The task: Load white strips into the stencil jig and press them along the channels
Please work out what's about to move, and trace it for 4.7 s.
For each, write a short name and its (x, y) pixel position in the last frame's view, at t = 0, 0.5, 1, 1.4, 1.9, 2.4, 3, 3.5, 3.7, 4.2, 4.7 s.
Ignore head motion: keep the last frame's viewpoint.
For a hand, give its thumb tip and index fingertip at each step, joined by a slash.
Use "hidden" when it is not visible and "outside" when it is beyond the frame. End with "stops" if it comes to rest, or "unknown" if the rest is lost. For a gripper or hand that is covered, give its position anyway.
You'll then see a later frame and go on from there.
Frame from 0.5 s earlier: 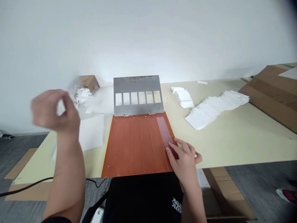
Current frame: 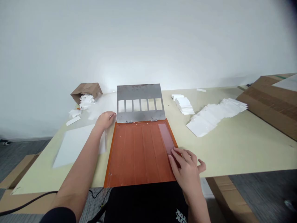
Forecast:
clear backing sheet with strips: (78, 144) (78, 144) (78, 144) (78, 144) (82, 142) (79, 145) (118, 147) (119, 149) (117, 150) (120, 148) (120, 151)
left hand: (117, 115)/(117, 115) (113, 116)/(112, 112) (99, 140)/(87, 136) (100, 148)/(90, 142) (102, 152)/(99, 145) (97, 149)/(94, 143) (115, 158)/(124, 153) (129, 160)/(128, 163) (133, 163)/(132, 163) (138, 163)/(137, 163) (142, 165)/(142, 165)
right hand: (172, 155)/(170, 152) (171, 157)/(171, 152) (170, 159)/(171, 151) (168, 160)/(171, 152) (167, 162)/(169, 152) (162, 164)/(161, 156) (126, 170)/(123, 159) (136, 168)/(133, 159) (136, 169)/(135, 162) (142, 169)/(137, 164) (147, 164)/(142, 164)

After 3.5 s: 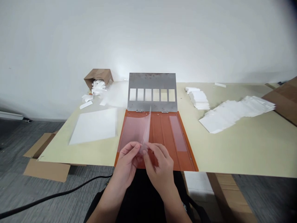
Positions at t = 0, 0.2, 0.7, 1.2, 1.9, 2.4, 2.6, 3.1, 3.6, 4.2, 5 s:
clear backing sheet with strips: (137, 130) (137, 130) (140, 129) (140, 132) (143, 130) (145, 131) (146, 131) (146, 130) (149, 130) (151, 127) (149, 129)
translucent white strip: hidden hidden hidden hidden (154, 136) (155, 133) (155, 133) (159, 130) (168, 137) (168, 133) (168, 132)
left hand: (141, 144)/(139, 147) (146, 147)/(144, 147) (150, 149)/(148, 148) (153, 151)/(152, 150) (144, 148)/(151, 141) (149, 149)/(146, 133) (148, 148)/(144, 132) (149, 148)/(139, 131) (154, 145)/(144, 129) (153, 147)/(142, 131) (153, 151)/(148, 133)
right hand: (147, 153)/(144, 144) (148, 153)/(147, 147) (153, 155)/(148, 149) (159, 150)/(153, 150) (163, 145)/(160, 145) (163, 146)/(161, 148) (163, 147)/(161, 149) (170, 147)/(167, 148) (178, 155)/(177, 156) (170, 152)/(171, 147) (158, 152)/(159, 147)

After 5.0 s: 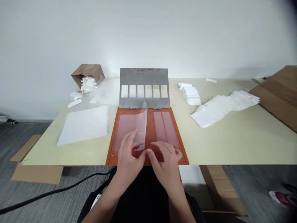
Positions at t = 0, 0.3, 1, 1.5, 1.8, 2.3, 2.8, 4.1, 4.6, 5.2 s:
clear backing sheet with strips: (132, 126) (134, 127) (134, 127) (132, 126) (131, 126) (127, 125) stops
left hand: (144, 148)/(139, 131) (144, 149)/(141, 133) (137, 148)/(127, 127) (138, 148)/(121, 127) (137, 146)/(119, 127) (137, 145)/(118, 127) (137, 145)/(117, 127) (131, 146)/(117, 130) (132, 143)/(116, 130) (131, 143)/(116, 130)
right hand: (149, 149)/(151, 144) (147, 145)/(147, 147) (151, 144)/(150, 148) (155, 144)/(154, 148) (158, 145)/(157, 150) (156, 145)/(154, 141) (155, 142)/(153, 139) (136, 140)/(136, 141) stops

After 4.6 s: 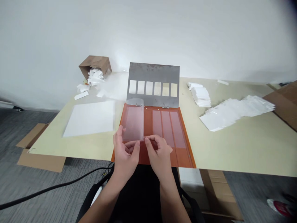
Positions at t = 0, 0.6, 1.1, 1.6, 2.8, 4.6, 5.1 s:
clear backing sheet with strips: (134, 121) (134, 120) (135, 119) (135, 119) (133, 120) hidden (105, 118)
translucent white strip: hidden hidden hidden (142, 121) (143, 127) (148, 127) (148, 128)
left hand: (140, 141)/(123, 125) (139, 141)/(124, 126) (140, 136)/(125, 124) (137, 137)/(139, 131) (132, 137)/(119, 118) unknown
right hand: (147, 138)/(144, 141) (145, 137)/(144, 139) (143, 138)/(143, 138) (145, 136)/(142, 139) (151, 139)/(149, 141) (152, 144)/(149, 140) (151, 143)/(149, 139)

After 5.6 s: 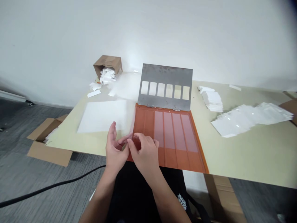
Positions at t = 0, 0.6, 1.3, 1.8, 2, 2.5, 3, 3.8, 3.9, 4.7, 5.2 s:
clear backing sheet with strips: (121, 118) (119, 116) (126, 116) (124, 118) (124, 115) (127, 116) (126, 114) (114, 104) (114, 116) (126, 112) (127, 111)
left hand: (134, 141)/(114, 123) (124, 137)/(114, 124) unknown
right hand: (130, 140)/(132, 138) (129, 140)/(127, 142) (127, 139)/(127, 139) (131, 142)/(127, 141) (132, 141)/(127, 141) (135, 143)/(131, 141) (137, 140)/(131, 140) (141, 142)/(134, 140) (142, 142)/(133, 141) (139, 141)/(131, 140) (137, 142)/(133, 142)

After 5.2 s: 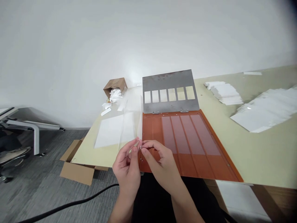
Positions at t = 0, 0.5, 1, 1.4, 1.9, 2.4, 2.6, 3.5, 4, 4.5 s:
clear backing sheet with strips: (130, 121) (131, 120) (130, 125) (125, 129) (119, 136) (120, 132) (120, 128) (123, 110) (125, 101) (123, 117)
translucent white strip: hidden (142, 124) (143, 131) (143, 135) (142, 142) (147, 141) (147, 141) (153, 139) (163, 137) (160, 139)
left hand: (135, 148)/(134, 141) (143, 150)/(134, 139) (146, 148)/(128, 132) (142, 147)/(125, 131) (124, 140)/(110, 133) (121, 137)/(104, 133) (122, 137)/(103, 133) unknown
right hand: (144, 148)/(140, 149) (147, 147)/(144, 150) (150, 144)/(147, 147) (155, 143)/(151, 145) (156, 149)/(153, 152) (161, 148)/(159, 150) (161, 149)/(158, 151) (169, 152)/(167, 153) (173, 154)/(171, 156) (168, 158)/(165, 160)

